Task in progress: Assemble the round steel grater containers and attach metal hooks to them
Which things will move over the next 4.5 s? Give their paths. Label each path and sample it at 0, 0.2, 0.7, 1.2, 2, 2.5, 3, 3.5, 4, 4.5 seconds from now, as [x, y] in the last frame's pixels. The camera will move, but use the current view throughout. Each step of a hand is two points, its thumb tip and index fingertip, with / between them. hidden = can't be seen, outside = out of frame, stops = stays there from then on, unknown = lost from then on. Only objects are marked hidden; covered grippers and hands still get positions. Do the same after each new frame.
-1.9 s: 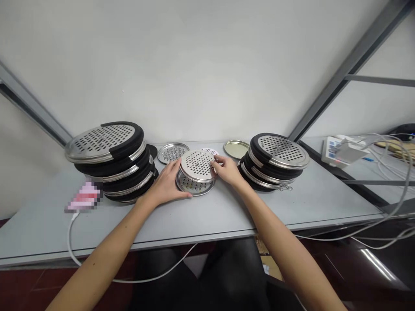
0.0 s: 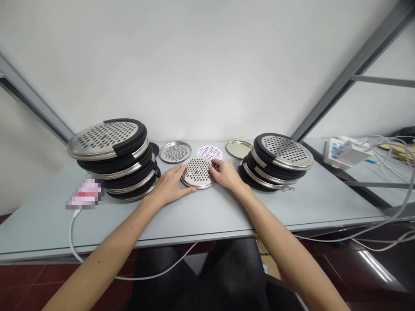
left hand: [195, 189]/[189, 165] [195, 190]/[189, 166] [195, 189]/[189, 167] [197, 193]/[193, 170] [197, 196]/[194, 170] [198, 197]/[199, 172] [199, 197]/[195, 165] [200, 198]/[198, 171] [199, 190]/[199, 171] [200, 190]/[201, 175]

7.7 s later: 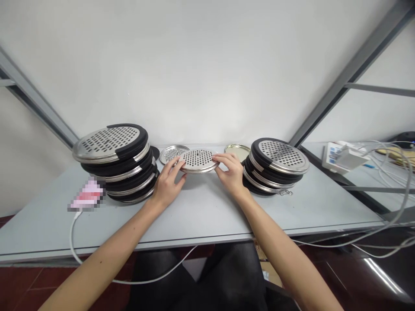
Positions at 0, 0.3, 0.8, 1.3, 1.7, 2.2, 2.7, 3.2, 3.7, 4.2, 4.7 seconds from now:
perforated steel grater lid: [198, 160] [199, 161] [199, 153] [197, 163] [200, 161] [198, 168] [201, 169] [205, 166] [209, 170] stops
left hand: [184, 173]/[186, 161] [181, 174]/[188, 165] [183, 171]/[181, 160] [181, 172]/[187, 164] [184, 168]/[187, 167] [183, 167]/[183, 175] [185, 177]/[192, 169] [192, 184]/[188, 159] [193, 187]/[196, 173] [192, 187]/[195, 174] [196, 193]/[199, 176]
right hand: [216, 163]/[210, 159] [212, 167]/[208, 160] [212, 162]/[213, 157] [206, 169]/[203, 160] [215, 157]/[212, 156] [212, 158]/[207, 160] [215, 156]/[211, 157] [217, 161]/[219, 153] [218, 162]/[219, 156] [214, 164]/[213, 160] [212, 168]/[212, 163]

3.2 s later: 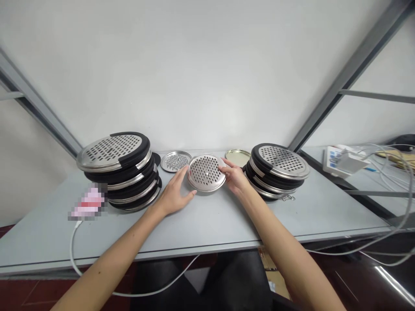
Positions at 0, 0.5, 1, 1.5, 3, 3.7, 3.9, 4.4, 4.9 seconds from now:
perforated steel grater lid: [207, 172] [210, 177] stops
black round holder with half rim: [156, 160] [156, 160] [156, 160] [156, 160] [156, 160] [156, 160] [156, 160] [156, 158] [160, 151]
shallow steel dish with perforated center: [176, 162] [176, 162] [176, 162] [176, 162] [178, 160] [185, 160] stops
left hand: [193, 190]/[189, 166] [194, 193]/[197, 180] [194, 194]/[197, 181] [198, 200]/[200, 182] [178, 162]/[165, 164] [178, 162]/[165, 163] [173, 167]/[166, 164] [169, 171]/[159, 163] [169, 153]/[168, 150]
right hand: [218, 167]/[220, 159] [219, 168]/[220, 162] [215, 170]/[214, 166] [213, 174]/[213, 169] stops

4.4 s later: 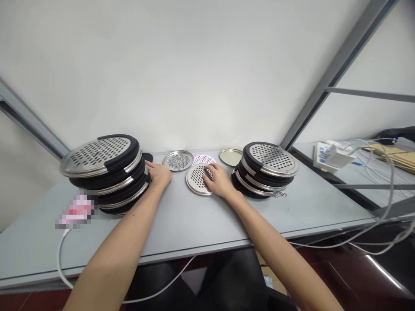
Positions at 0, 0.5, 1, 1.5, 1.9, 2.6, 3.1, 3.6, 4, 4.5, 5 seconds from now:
perforated steel grater lid: [202, 180] [202, 180] [202, 180] [202, 180] [202, 180] [202, 180] [204, 177] [210, 162] [211, 162] [198, 175] [195, 180]
black round holder with half rim: [147, 160] [150, 153] [168, 148] [190, 161] [203, 169] [184, 166] [175, 162] [179, 169] [191, 185] [188, 187] [186, 189]
left hand: [163, 173]/[152, 165] [161, 155]/[161, 152] [174, 155]/[181, 151] [185, 187]/[192, 188] [177, 182]/[174, 164] [171, 178]/[174, 173] [169, 174]/[162, 166] [171, 179]/[175, 174] [179, 193]/[188, 189] [187, 205]/[188, 191] [189, 203]/[192, 184]
right hand: [204, 175]/[203, 170] [204, 175]/[203, 170] [203, 174]/[203, 170] [211, 160]/[212, 162] [215, 159]/[212, 163] [205, 171]/[202, 169] [195, 190]/[197, 183] [216, 163]/[215, 154] [214, 164]/[214, 156] [207, 183]/[200, 176] [212, 192]/[201, 193]

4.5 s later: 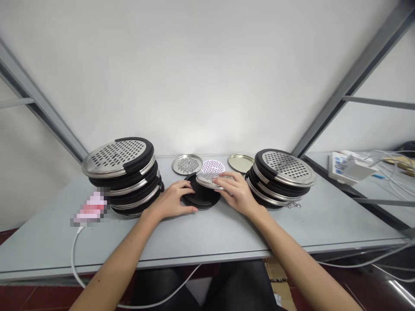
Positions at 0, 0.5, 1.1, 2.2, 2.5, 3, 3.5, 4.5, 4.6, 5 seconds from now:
perforated steel grater lid: [212, 181] [208, 185] [208, 187] [202, 192] [202, 192] [203, 192] [204, 192] [206, 195] stops
left hand: [196, 209]/[198, 195] [198, 208]/[201, 188] [199, 209]/[202, 190] [200, 210]/[196, 177] [200, 209]/[191, 173] [198, 209]/[194, 176] [199, 208]/[194, 178] stops
right hand: [218, 188]/[211, 181] [222, 198]/[211, 198] [219, 187]/[221, 174] [217, 191]/[216, 177] [215, 199]/[214, 177] [216, 205]/[214, 177] [213, 207]/[213, 178] [215, 209]/[213, 177] stops

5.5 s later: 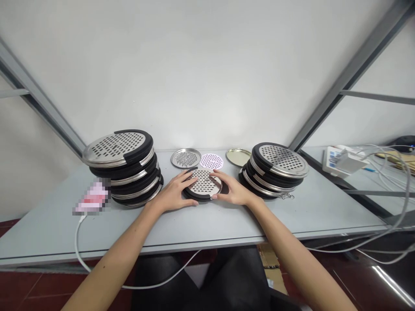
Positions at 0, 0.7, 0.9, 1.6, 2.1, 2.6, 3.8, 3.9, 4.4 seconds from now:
perforated steel grater lid: [204, 184] [202, 176] [203, 174] [203, 177] [205, 179] [202, 180] [274, 142] [288, 141] [284, 149]
black round holder with half rim: [201, 187] [201, 181] [203, 177] [203, 183] [205, 185] [203, 185] [281, 148] [294, 146] [288, 154]
left hand: [197, 204]/[199, 178] [195, 193]/[196, 175] [190, 185]/[195, 174] [200, 194]/[198, 182] [198, 192]/[198, 181] [202, 195]/[200, 184] [184, 180]/[189, 176] [184, 180]/[189, 177] [186, 182]/[190, 172]
right hand: [213, 198]/[209, 174] [215, 186]/[211, 172] [221, 178]/[216, 165] [209, 195]/[204, 181] [209, 196]/[205, 183] [206, 197]/[199, 182] [299, 160]/[301, 147] [308, 158]/[308, 148] [301, 167]/[305, 155]

